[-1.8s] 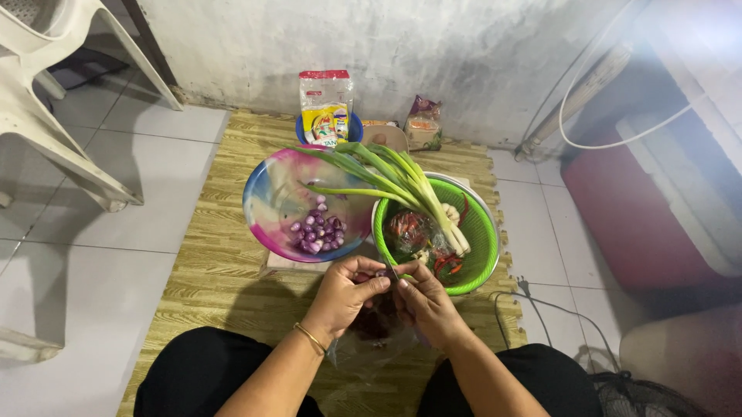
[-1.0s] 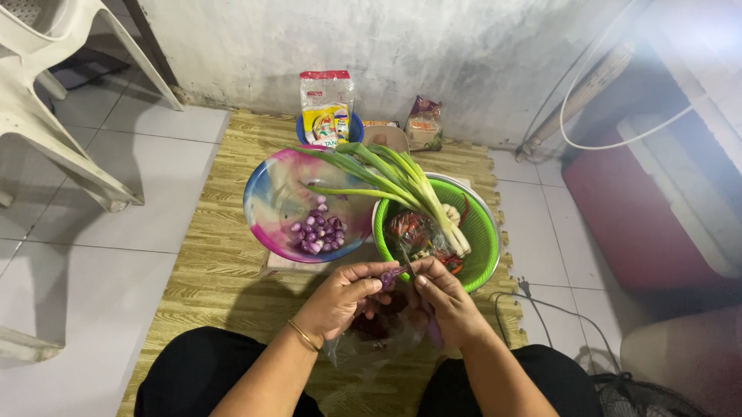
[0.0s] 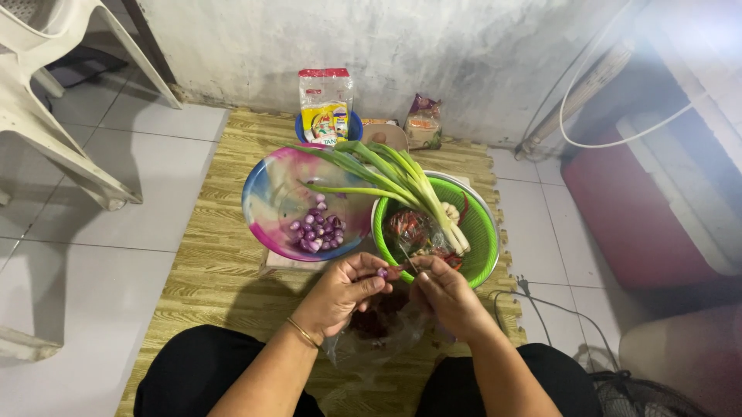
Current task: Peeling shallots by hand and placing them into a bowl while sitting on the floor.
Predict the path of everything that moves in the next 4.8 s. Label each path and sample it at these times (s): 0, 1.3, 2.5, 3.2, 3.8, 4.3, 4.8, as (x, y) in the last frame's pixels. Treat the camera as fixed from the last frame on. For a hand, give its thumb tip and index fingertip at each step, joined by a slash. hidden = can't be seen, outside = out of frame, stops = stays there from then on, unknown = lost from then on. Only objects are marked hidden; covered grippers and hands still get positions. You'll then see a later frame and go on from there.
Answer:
small knife with purple handle: (422, 281) (400, 285) (402, 284) (404, 284) (415, 276) (400, 282) (395, 288)
small purple shallot: (381, 272) (377, 266) (380, 265) (379, 264) (375, 259) (354, 245) (352, 245)
left hand: (383, 285)/(385, 268) (377, 277)/(374, 262) (381, 275)/(382, 261) (379, 275)/(377, 257) (370, 263)/(375, 254) (347, 246)/(351, 244) (348, 247)/(348, 244)
right hand: (421, 278)/(409, 265) (400, 286)/(385, 267) (402, 283)/(389, 263) (404, 284)/(390, 263) (416, 276)/(402, 256) (408, 289)/(388, 279) (402, 293)/(397, 292)

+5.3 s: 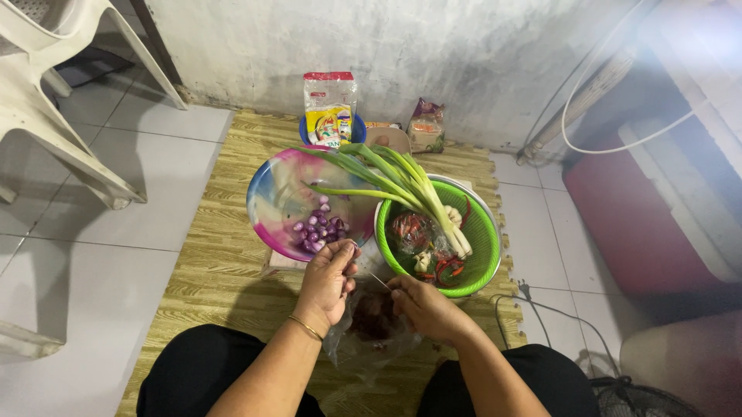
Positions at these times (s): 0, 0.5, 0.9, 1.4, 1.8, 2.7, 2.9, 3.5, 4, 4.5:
small knife with purple handle: (392, 291) (397, 283) (415, 280) (404, 269) (382, 225) (391, 272) (390, 269) (394, 273) stops
small purple shallot: (354, 247) (353, 249) (370, 260) (377, 264) (358, 224) hidden hidden hidden hidden hidden
left hand: (349, 248)/(349, 245) (350, 249)/(349, 246) (368, 257)/(366, 258) (370, 261)/(374, 270) (358, 279)/(360, 260) (376, 267)/(372, 249) (381, 266)/(374, 246) (381, 261)/(374, 253) (384, 263)/(377, 256) (376, 257)/(383, 249)
right hand: (398, 296)/(385, 296) (399, 287)/(389, 281) (393, 279)/(392, 256) (385, 271)/(380, 264) (363, 236)/(361, 219) (398, 274)/(383, 247) (396, 270)/(381, 249) (397, 272)/(384, 252) (395, 270)/(385, 254) (402, 267)/(391, 256)

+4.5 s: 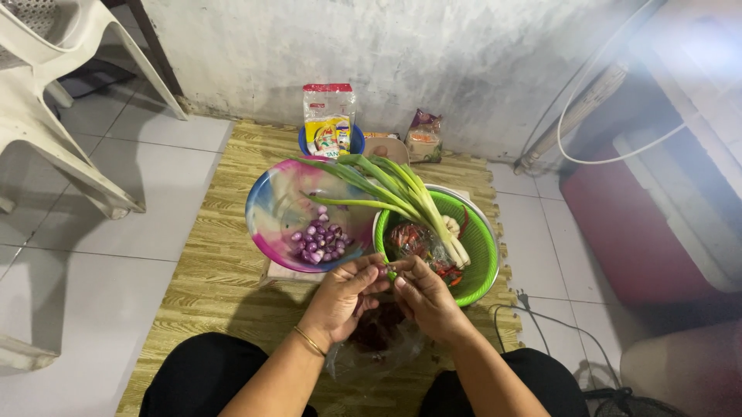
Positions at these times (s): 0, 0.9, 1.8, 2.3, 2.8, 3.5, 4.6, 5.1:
small knife with purple handle: (398, 286) (402, 281) (399, 286) (391, 297) (395, 289) (401, 291) (414, 291) (406, 285)
small purple shallot: (381, 271) (379, 274) (363, 261) (366, 260) (375, 267) (384, 274) (379, 275) (379, 270)
left hand: (374, 268)/(381, 260) (372, 275)/(373, 265) (368, 270)/(363, 252) (369, 267)/(363, 252) (379, 274)/(374, 263) (390, 282)/(385, 268) (384, 293)/(390, 261) (379, 284)/(380, 256)
right hand: (401, 278)/(390, 267) (404, 276)/(393, 265) (400, 290)/(388, 276) (393, 300)/(381, 297) (402, 283)/(387, 260) (403, 279)/(391, 268) (413, 276)/(404, 269) (405, 289)/(392, 274)

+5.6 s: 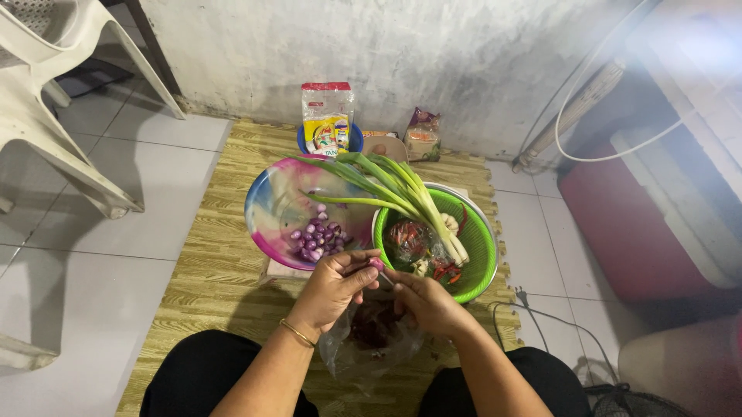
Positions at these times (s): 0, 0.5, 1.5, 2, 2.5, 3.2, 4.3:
left hand: (376, 271)/(380, 253) (379, 276)/(383, 257) (364, 267)/(367, 241) (369, 272)/(368, 241) (369, 266)/(366, 243) (372, 270)/(372, 249) (382, 281)/(382, 263)
right hand: (401, 289)/(386, 275) (396, 288)/(386, 264) (410, 280)/(395, 264) (384, 306)/(390, 306) (400, 278)/(386, 264) (392, 290)/(381, 264) (398, 291)/(388, 268)

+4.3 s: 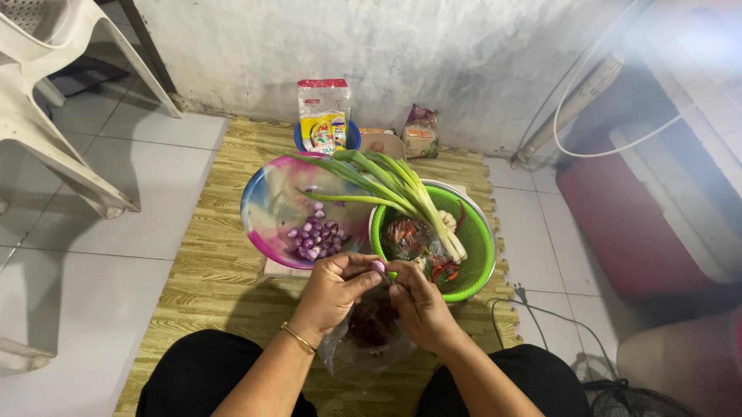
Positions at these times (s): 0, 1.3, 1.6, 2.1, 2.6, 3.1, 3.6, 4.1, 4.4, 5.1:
small knife with purple handle: (393, 286) (398, 285) (398, 283) (400, 284) (400, 286) (407, 292) (406, 294) (414, 291) (407, 299) (400, 287)
right hand: (396, 289)/(385, 266) (399, 284)/(388, 265) (404, 283)/(392, 263) (404, 282)/(392, 265) (400, 284)/(388, 265) (407, 280)/(394, 263) (404, 280)/(390, 265) (413, 275)/(396, 257) (404, 286)/(390, 261) (402, 286)/(388, 262)

